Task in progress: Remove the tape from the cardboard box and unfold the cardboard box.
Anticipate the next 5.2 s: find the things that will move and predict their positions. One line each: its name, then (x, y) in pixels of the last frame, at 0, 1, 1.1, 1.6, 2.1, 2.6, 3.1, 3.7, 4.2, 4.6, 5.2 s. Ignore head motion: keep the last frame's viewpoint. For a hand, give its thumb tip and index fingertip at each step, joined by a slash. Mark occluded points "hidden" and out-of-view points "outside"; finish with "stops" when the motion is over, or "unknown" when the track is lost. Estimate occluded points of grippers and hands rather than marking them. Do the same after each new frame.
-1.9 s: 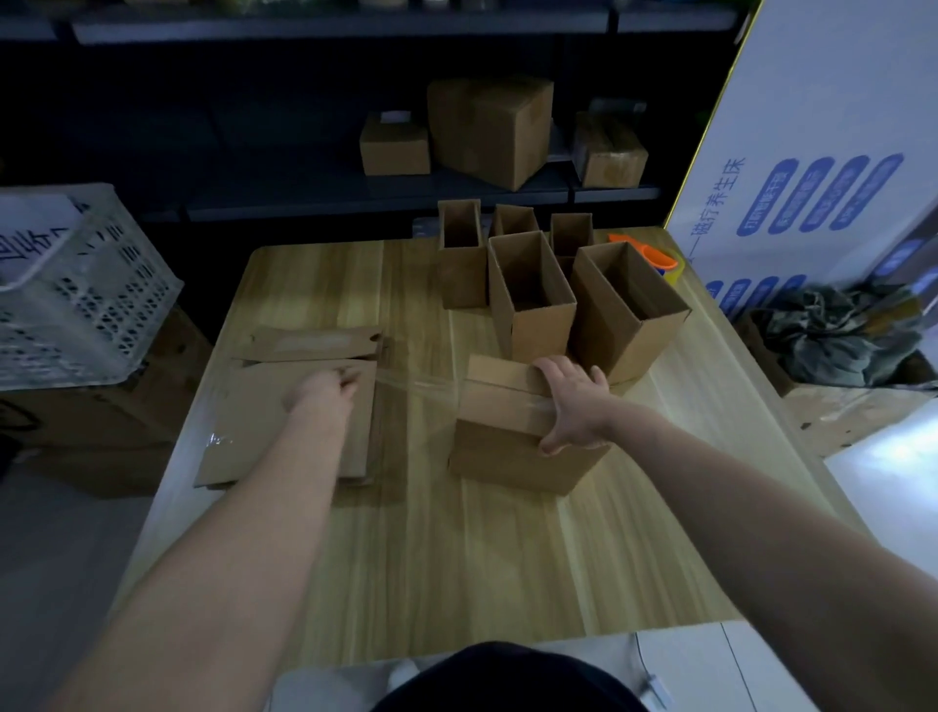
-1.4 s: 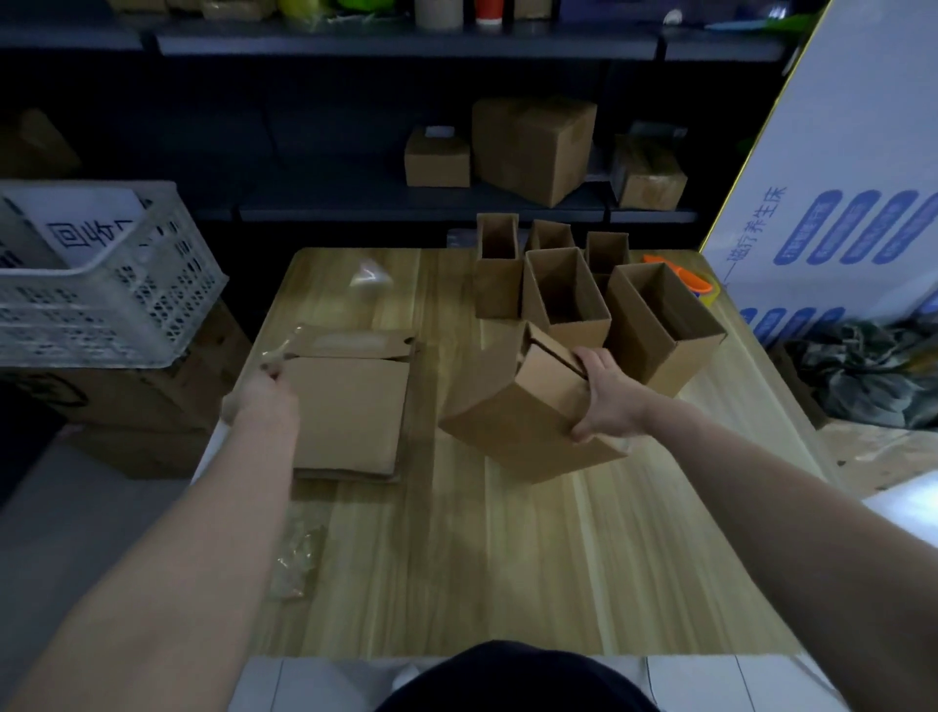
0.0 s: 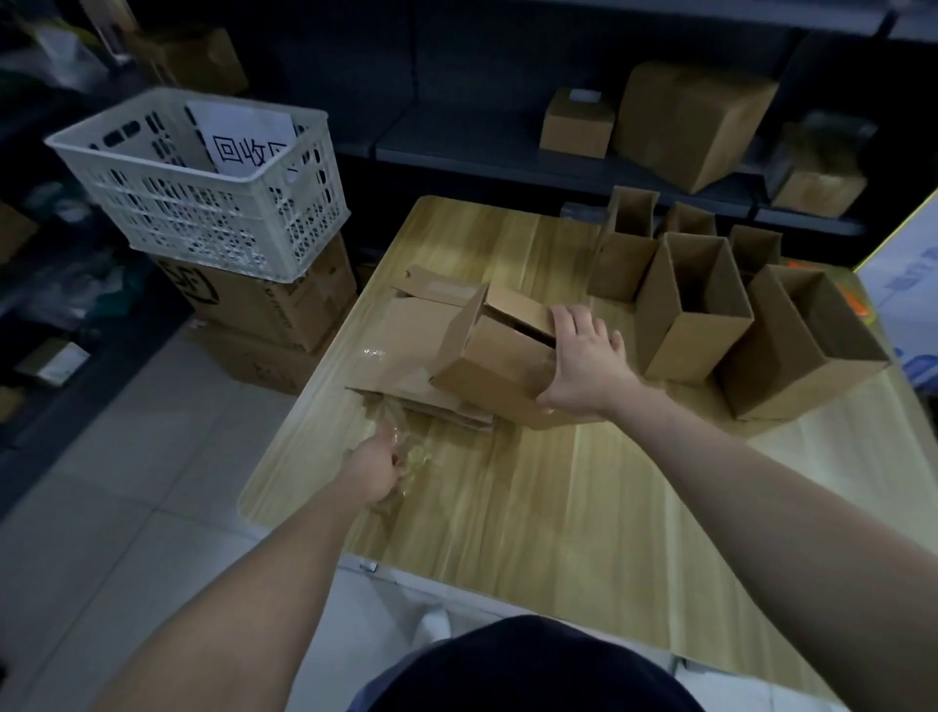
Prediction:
brown cardboard box: (506, 360) (498, 384) (504, 377) (606, 414) (663, 426) (663, 414) (676, 344) (652, 338) (634, 376) (644, 444) (634, 476)
strip of clear tape: (399, 445) (400, 469) stops
left hand: (395, 462)/(396, 442) (416, 390)/(417, 349) (447, 351)/(439, 330) (574, 356)/(572, 346) (626, 390)/(611, 346) (624, 367)/(602, 360) (592, 293)/(597, 314) (553, 292)/(542, 278) (525, 309)/(545, 306) (590, 316)/(593, 323) (604, 415)/(587, 362)
right hand: (534, 403)/(549, 303) (522, 426)/(530, 328) (530, 420)/(542, 321) (619, 364)/(621, 370) (674, 347)/(667, 373) (667, 336)/(671, 369) (696, 356)/(782, 312) (697, 349)/(737, 340) (726, 323)/(731, 340) (702, 377)/(710, 406) (644, 466)/(673, 420)

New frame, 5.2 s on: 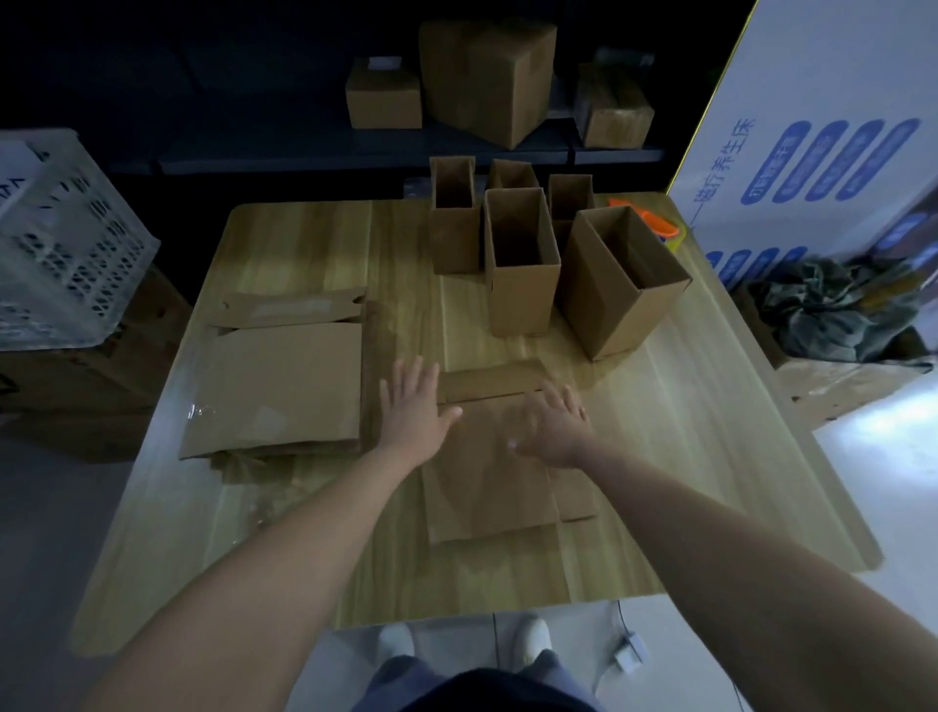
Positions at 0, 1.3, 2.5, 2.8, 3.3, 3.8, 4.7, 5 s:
brown cardboard box: (501, 452) (491, 440) (420, 391) (432, 365) (445, 371) (462, 392) stops
brown cardboard box: (520, 261) (520, 261) (520, 261) (521, 256) (535, 231) (528, 242) (554, 303) (564, 327)
left hand: (459, 402)/(432, 352) (466, 459)/(448, 401) (370, 356)/(358, 355) (386, 330)/(375, 324) (451, 400)/(436, 345) (521, 298)/(471, 239) (490, 296)/(498, 295) (491, 302)/(496, 314)
right hand: (509, 439)/(529, 383) (507, 433)/(506, 386) (505, 294)/(514, 237) (524, 265)/(509, 261) (534, 251)/(522, 243) (544, 206)/(551, 185) (553, 231)/(564, 231) (566, 250)/(583, 246)

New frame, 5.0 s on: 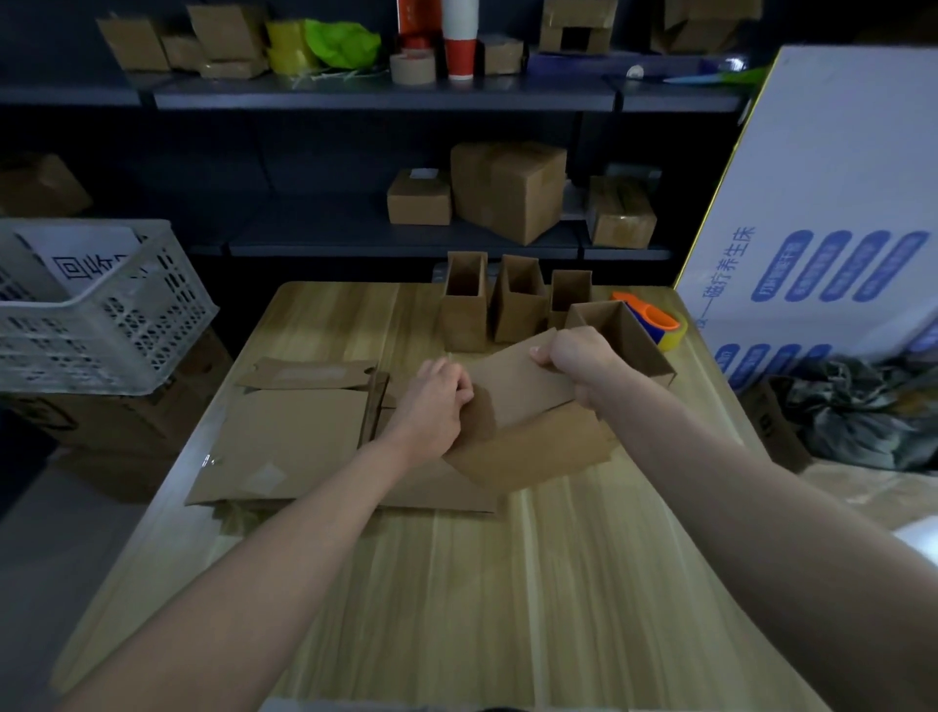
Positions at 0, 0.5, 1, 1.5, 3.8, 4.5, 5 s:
brown cardboard box: (528, 411) (529, 422) (525, 453) (536, 469) (641, 485) (611, 494) (611, 494)
strip of clear tape: (472, 414) (473, 417) (470, 391) (480, 390) (456, 385) (419, 429) (293, 504)
left hand: (465, 384)/(467, 395) (472, 394)/(476, 399) (453, 366)/(460, 379) (468, 365)/(468, 363) (426, 387)/(421, 382) (365, 427)/(354, 411) (269, 497)/(250, 480)
right hand: (533, 343)/(550, 340) (533, 352)/(550, 345) (561, 386)/(569, 389) (474, 462)/(500, 349) (642, 497)/(645, 418) (468, 426)/(458, 395) (429, 462)/(425, 429)

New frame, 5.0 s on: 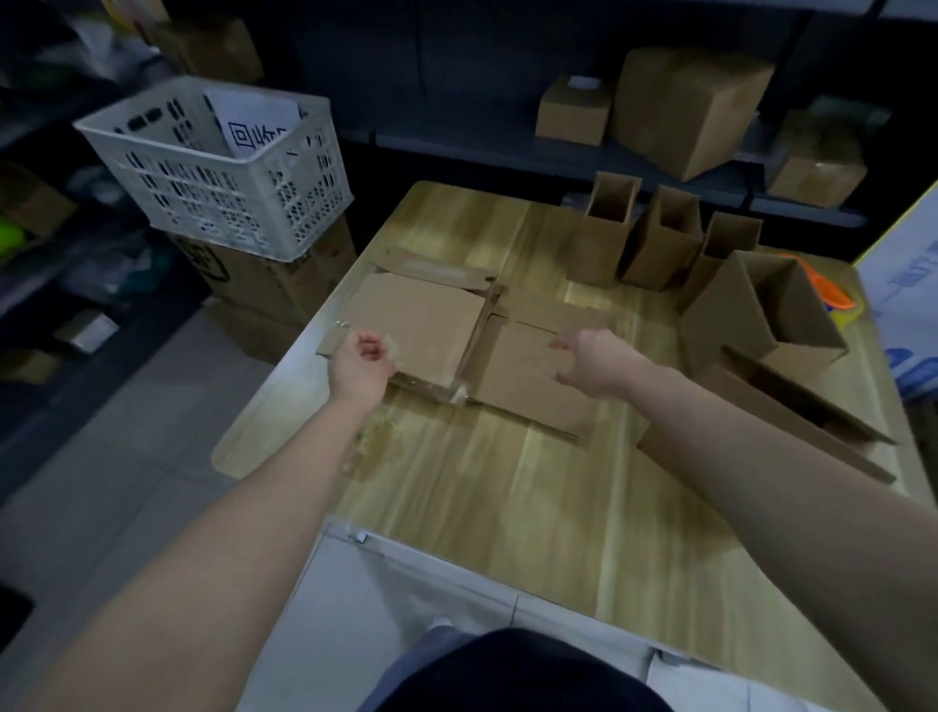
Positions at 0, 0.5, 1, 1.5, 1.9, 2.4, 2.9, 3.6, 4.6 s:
brown cardboard box: (755, 437) (754, 456) (731, 450) (471, 380) (435, 377) (434, 376) (447, 380) (502, 371) (642, 342)
strip of clear tape: (418, 374) (473, 349) (425, 366) (343, 411) (360, 430) (360, 416) (362, 415) (405, 402) hidden
left hand: (396, 365)/(384, 345) (483, 324)/(486, 313) (413, 342)/(416, 334) (339, 381)/(344, 378) (338, 424)/(346, 423) (332, 413)/(339, 399) (336, 411)/(351, 401) (439, 314)/(438, 334) (581, 320)/(584, 305)
right hand: (550, 371)/(550, 340) (689, 362)/(699, 345) (699, 380)/(692, 372) (499, 294)/(508, 280) (462, 301)/(471, 287) (459, 304)/(466, 290) (470, 307)/(473, 299) (520, 294)/(519, 285) (664, 327)/(694, 304)

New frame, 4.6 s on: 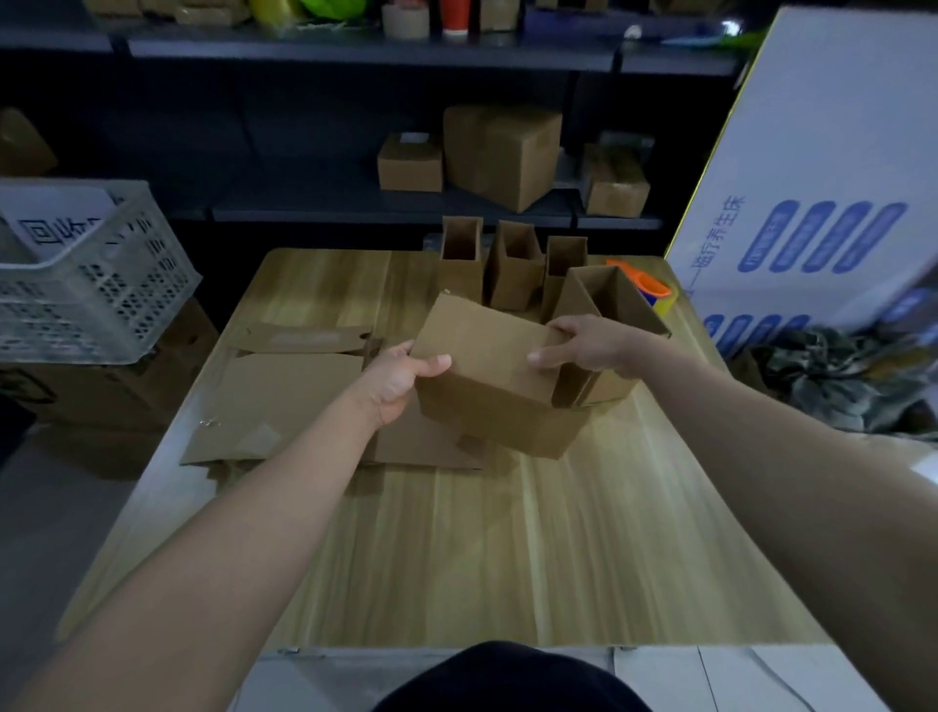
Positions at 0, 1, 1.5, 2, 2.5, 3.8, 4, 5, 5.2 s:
brown cardboard box: (501, 376) (526, 414) (506, 368) (494, 350) (487, 389) (441, 396) (431, 403) stops
left hand: (450, 364)/(450, 348) (499, 392)/(463, 362) (433, 338)/(438, 371) (412, 330)/(426, 340) (400, 327)/(419, 323) (400, 390)/(381, 376) (411, 398)/(397, 375) (509, 354)/(508, 331) (555, 361)/(551, 340)
right hand: (521, 354)/(543, 325) (503, 350)/(511, 362) (524, 334)/(564, 292) (535, 347)/(568, 327) (528, 330)/(555, 319) (474, 395)/(488, 392) (468, 408)/(481, 411) (577, 319)/(611, 294) (612, 355)/(618, 353)

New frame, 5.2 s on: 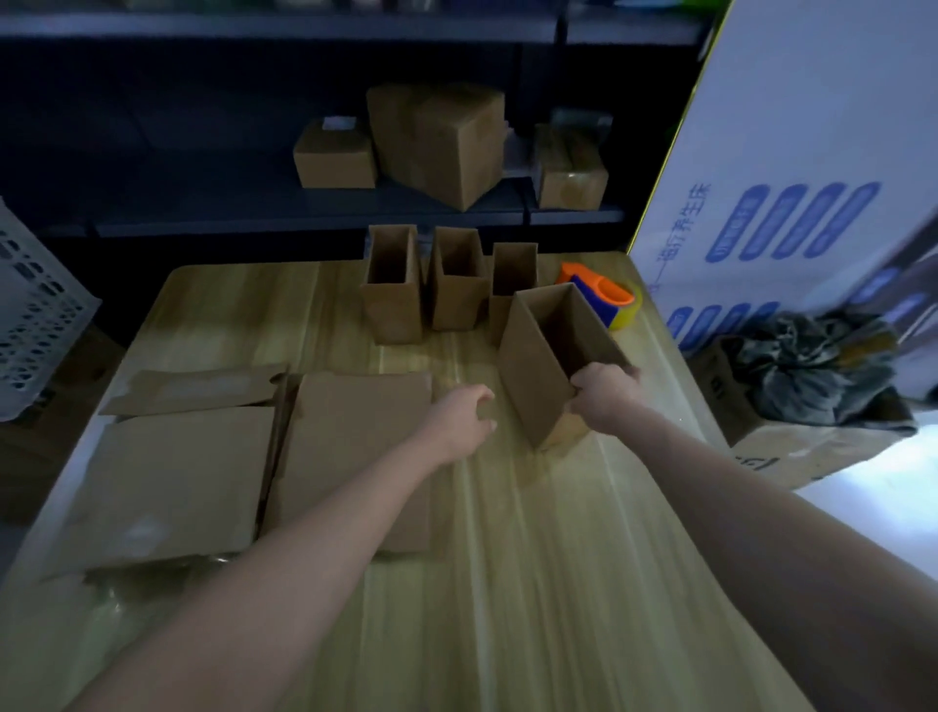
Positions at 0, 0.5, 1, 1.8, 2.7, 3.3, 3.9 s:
brown cardboard box: (563, 360) (590, 383) (561, 394) (531, 417) (518, 456) (523, 457) (521, 425)
strip of clear tape: hidden hidden (518, 374) (485, 395) (471, 435) (476, 431) (453, 412)
left hand: (496, 417)/(492, 387) (534, 392)/(521, 346) (480, 396)/(476, 375) (435, 414)/(433, 420) (452, 420)/(445, 434) (480, 420)/(480, 425) (446, 389)/(427, 382)
right hand: (564, 400)/(571, 398) (600, 298)/(606, 308) (565, 323)/(577, 291) (536, 326)/(546, 319) (546, 370)/(567, 350) (553, 367)/(561, 368) (533, 379)/(598, 359)

